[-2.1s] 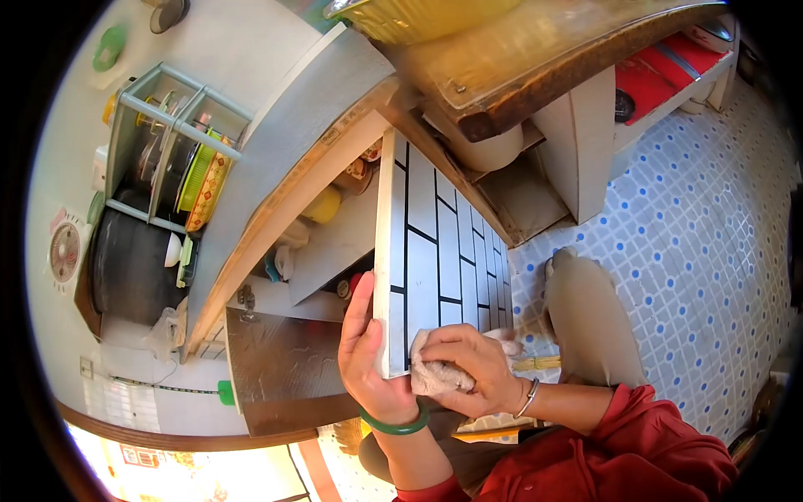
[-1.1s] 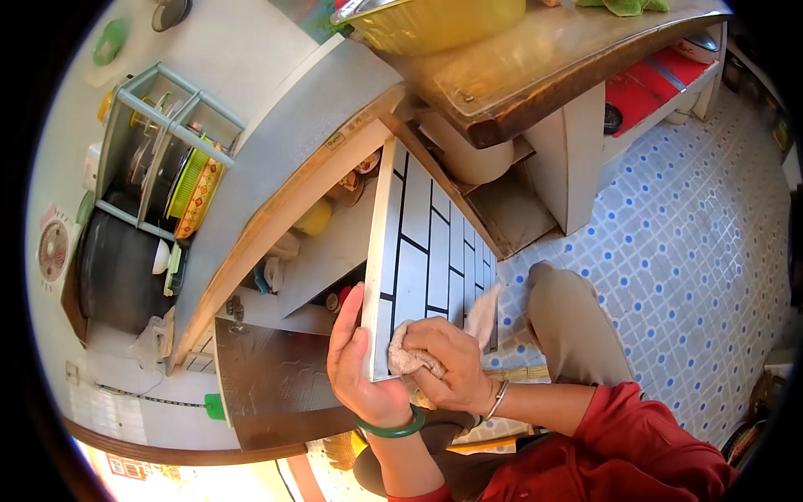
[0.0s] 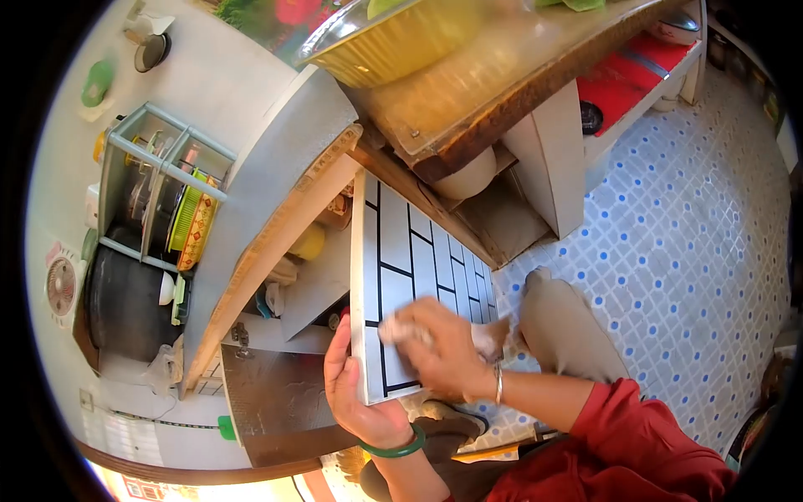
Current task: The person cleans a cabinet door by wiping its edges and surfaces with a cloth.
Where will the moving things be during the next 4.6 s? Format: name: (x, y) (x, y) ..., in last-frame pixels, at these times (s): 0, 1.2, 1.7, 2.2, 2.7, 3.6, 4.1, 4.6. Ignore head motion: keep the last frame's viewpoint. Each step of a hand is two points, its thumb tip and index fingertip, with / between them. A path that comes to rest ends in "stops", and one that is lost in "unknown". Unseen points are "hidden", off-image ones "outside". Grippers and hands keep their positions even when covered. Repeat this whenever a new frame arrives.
beige cleaning cloth: (404, 331) (367, 354) (336, 245) (342, 379) (359, 179) (362, 175) (379, 244) (426, 384)
white brick-pattern cabinet door: (420, 274) (409, 275) (383, 328) (352, 288) (365, 317) (389, 288) (399, 293) (371, 280)
left hand: (347, 366)/(343, 324) (323, 365)/(313, 326) (327, 365)/(319, 324) (305, 401)/(309, 340) (356, 376)/(352, 327) (418, 386)/(420, 330) (436, 401)/(428, 347) (379, 412)/(381, 341)
right hand: (402, 337)/(396, 323) (359, 360)/(351, 351) (330, 248)/(339, 239) (363, 390)/(343, 386) (361, 185)/(359, 176) (366, 179)/(358, 171) (381, 254)/(373, 241) (441, 397)/(424, 384)

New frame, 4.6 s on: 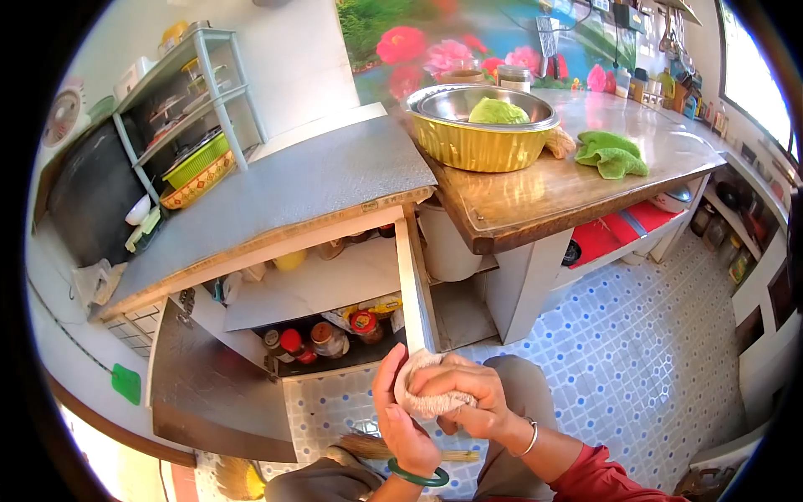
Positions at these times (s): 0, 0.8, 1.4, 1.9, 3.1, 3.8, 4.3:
beige cleaning cloth: (429, 394) (366, 404) (352, 358) (331, 334) (299, 358) stops
white brick-pattern cabinet door: (418, 301) (417, 307) (346, 310) (344, 311) (326, 324) stops
left hand: (389, 406)/(395, 353) (327, 365)/(366, 322) (266, 332)/(308, 326) (259, 348)/(287, 323) (252, 349)/(283, 324) (246, 350)/(282, 323) (244, 353)/(283, 324)
right hand: (438, 407)/(427, 393) (376, 431)/(362, 422) (348, 363)/(340, 352) (321, 335)/(323, 321) (293, 349)/(291, 346) (289, 352)/(286, 352) (294, 350)/(291, 344)

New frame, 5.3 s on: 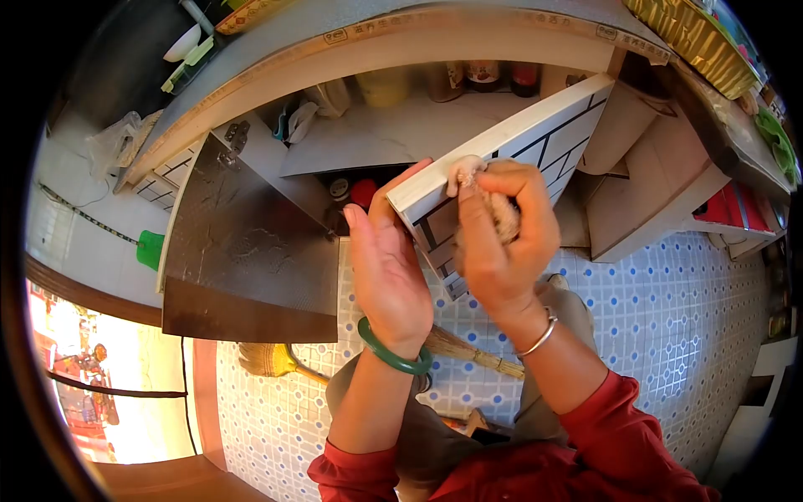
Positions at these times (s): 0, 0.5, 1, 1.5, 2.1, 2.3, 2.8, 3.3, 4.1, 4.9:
beige cleaning cloth: (489, 203) (447, 233) (432, 229) (429, 222) (446, 248) (451, 210) (459, 234) (439, 230) (480, 201) (511, 186)
white brick-pattern cabinet door: (508, 176) (517, 176) (521, 172) (523, 175) (507, 177) (519, 174) (523, 179) (507, 174) (504, 167) (486, 186)
left hand: (343, 210)/(419, 163) (343, 214)/(420, 166) (337, 212)/(419, 167) (327, 211)/(412, 165) (320, 201)/(407, 159) (329, 210)/(420, 168) (341, 213)/(426, 170) (342, 203)/(418, 167) (361, 206)/(418, 170) (362, 204)/(420, 168)
right hand: (462, 200)/(481, 187) (429, 217)/(439, 212) (425, 225)/(426, 217) (422, 231)/(426, 220) (432, 248)/(429, 244) (430, 203)/(430, 196) (432, 218)/(445, 214) (421, 209)/(425, 210) (462, 172)/(469, 176) (503, 161)/(509, 155)

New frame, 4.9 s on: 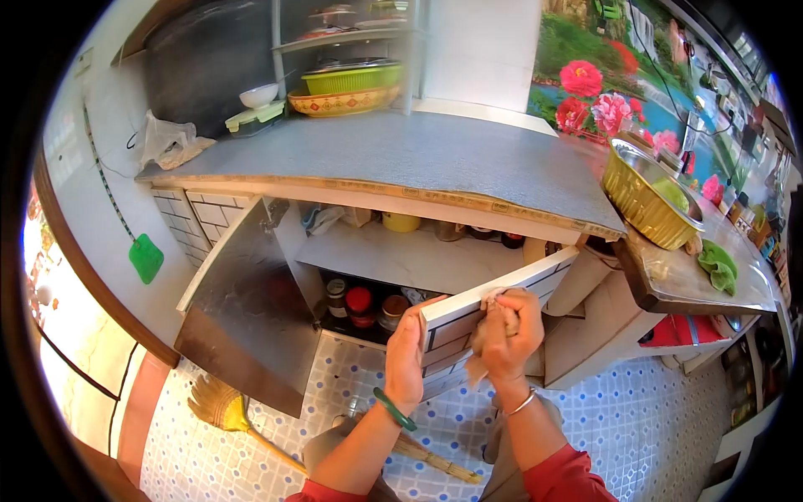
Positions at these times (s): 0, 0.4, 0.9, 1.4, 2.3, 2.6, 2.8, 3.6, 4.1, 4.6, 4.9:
beige cleaning cloth: (496, 321) (474, 338) (476, 341) (464, 343) (531, 314) (502, 310) (458, 326) (554, 302) (445, 328) (449, 350) (438, 369)
white brick-pattern cabinet door: (483, 320) (504, 309) (507, 311) (500, 315) (483, 332) (483, 328) (518, 315) (500, 319) (508, 318) (508, 316) (505, 313)
left hand: (407, 316)/(443, 301) (404, 315)/(441, 299) (404, 318)/(441, 300) (399, 317)/(443, 302) (407, 331)/(446, 309) (413, 329)/(444, 304) (391, 330)/(426, 294) (391, 320)/(419, 288) (382, 321)/(422, 290) (381, 314)/(426, 293) (380, 301)/(418, 281)
right hand: (494, 305)/(499, 303) (466, 316)/(472, 314) (472, 316)/(477, 317) (458, 321)/(465, 319) (562, 270)/(564, 262) (506, 286)/(504, 281) (446, 327)/(452, 310) (562, 256)/(560, 252) (434, 347)/(440, 335) (444, 352)/(446, 345) (436, 365)/(439, 364)

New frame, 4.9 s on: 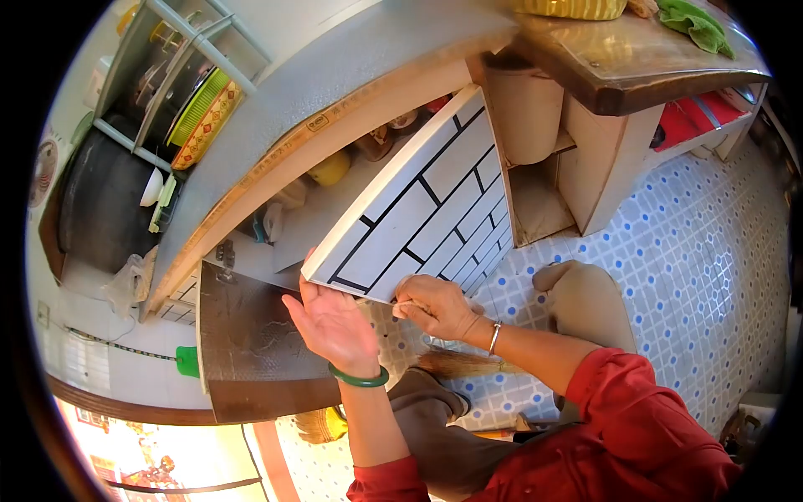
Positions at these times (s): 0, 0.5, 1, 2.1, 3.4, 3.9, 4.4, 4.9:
beige cleaning cloth: (409, 309) (398, 239) (491, 352) (435, 140) (477, 292) (432, 327) (443, 308) (487, 280)
white brick-pattern cabinet door: (429, 216) (423, 210) (427, 227) (436, 213) (413, 195) (419, 181) (424, 190) (393, 203)
left hand: (279, 301)/(310, 251) (282, 297)/(308, 257) (282, 290)/(306, 251) (295, 297)/(309, 265) (303, 300)/(307, 265) (296, 262)/(304, 232) (299, 266)/(303, 234) (299, 267)/(299, 238)
right hand: (405, 306)/(408, 304) (395, 230)/(395, 226) (443, 329)/(449, 326) (420, 156)/(419, 124) (507, 246)/(504, 251) (426, 300)/(430, 301) (433, 319)/(438, 324) (499, 255)/(489, 262)

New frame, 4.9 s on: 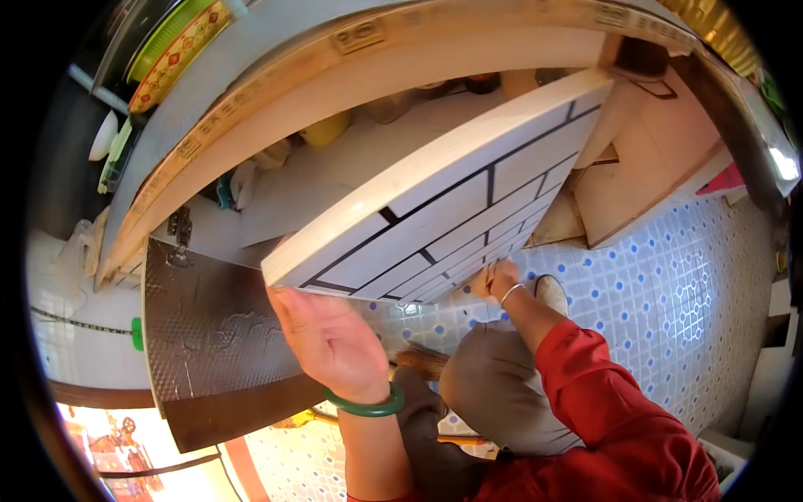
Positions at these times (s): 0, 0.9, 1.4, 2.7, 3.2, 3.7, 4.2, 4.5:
beige cleaning cloth: (484, 281) (454, 405) (519, 416) (587, 459) (510, 493) (502, 479) (504, 491) (526, 500)
white brick-pattern cabinet door: (445, 213) (451, 241) (522, 313) (621, 304) stops
left hand: (277, 302)/(276, 245) (263, 309)/(293, 245) (379, 439)/(401, 391) (548, 487)/(541, 470) outside outside/(438, 499) outside outside
right hand: (503, 255)/(490, 261) (425, 360)/(387, 354) (534, 373)/(489, 382) (625, 423)/(610, 405) (562, 481)/(565, 454) (564, 444)/(549, 448) (557, 425)/(537, 421) outside

